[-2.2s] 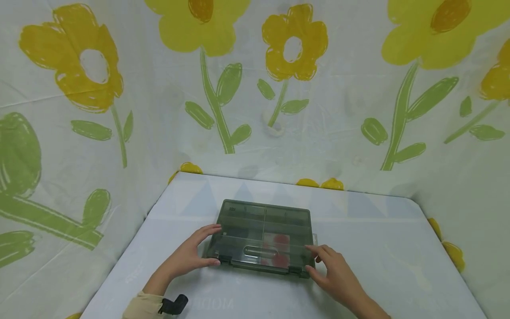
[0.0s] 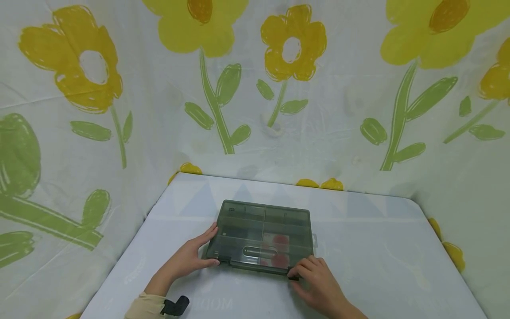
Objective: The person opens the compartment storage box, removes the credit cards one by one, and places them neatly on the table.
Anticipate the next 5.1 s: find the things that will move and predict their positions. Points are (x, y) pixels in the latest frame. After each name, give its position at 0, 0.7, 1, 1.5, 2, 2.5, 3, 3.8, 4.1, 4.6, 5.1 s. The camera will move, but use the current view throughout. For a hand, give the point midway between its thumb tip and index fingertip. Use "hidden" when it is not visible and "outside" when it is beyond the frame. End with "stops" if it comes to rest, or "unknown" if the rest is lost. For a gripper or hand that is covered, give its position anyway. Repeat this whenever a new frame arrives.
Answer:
right hand: (289, 284) (268, 272) (253, 267) (229, 265) (221, 265) (220, 264) (220, 263) (220, 264) (220, 267) (218, 275) (235, 266)

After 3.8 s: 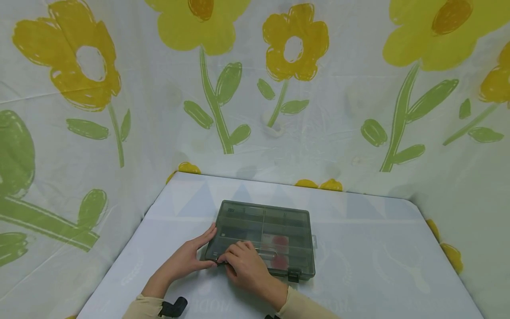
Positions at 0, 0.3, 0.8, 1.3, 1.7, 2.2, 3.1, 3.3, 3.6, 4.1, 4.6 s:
right hand: (219, 265) (219, 269) (218, 277) (234, 267) (249, 266) (274, 262) (305, 262) stops

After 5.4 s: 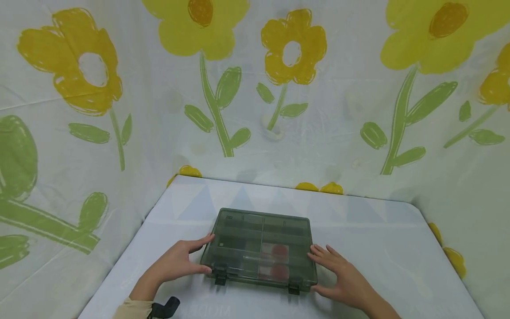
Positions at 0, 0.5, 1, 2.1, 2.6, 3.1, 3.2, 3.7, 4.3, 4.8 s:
left hand: (211, 253) (210, 237) (214, 193) (223, 173) (225, 185) (225, 196) (225, 198) (225, 201) stops
right hand: (307, 273) (314, 253) (320, 207) (315, 184) (309, 199) (305, 206) (305, 208) (304, 212) (303, 215) (304, 217)

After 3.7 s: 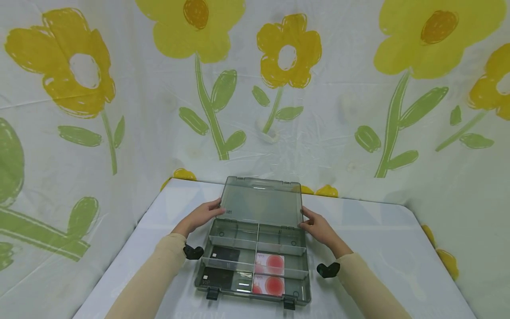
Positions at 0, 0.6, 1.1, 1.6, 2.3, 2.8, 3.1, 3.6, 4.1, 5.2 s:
left hand: (220, 204) (221, 206) (220, 208) (218, 215) (217, 230) (215, 242) (214, 247) (214, 248) unknown
right hand: (300, 215) (299, 218) (300, 220) (302, 224) (302, 231) (295, 240) (289, 247) (283, 253) (283, 259) (280, 260)

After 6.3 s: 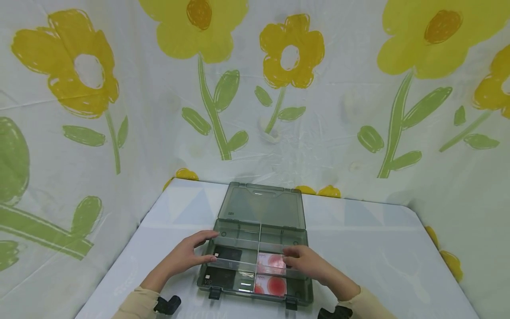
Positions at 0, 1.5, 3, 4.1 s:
white card with red circles: (272, 263) (268, 258) (277, 254) (323, 237)
right hand: (281, 258) (271, 249) (283, 250) (331, 234)

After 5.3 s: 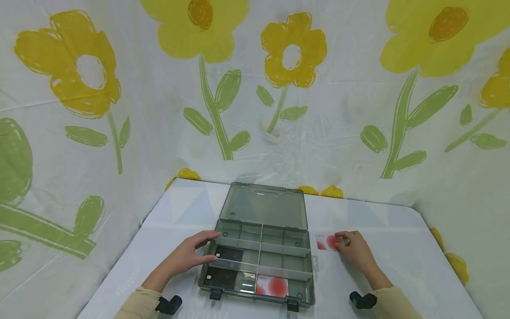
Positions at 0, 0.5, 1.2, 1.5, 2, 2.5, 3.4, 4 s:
right hand: (336, 243) (338, 241) (339, 241) (331, 240) (315, 246) (297, 269) (285, 285) (286, 283)

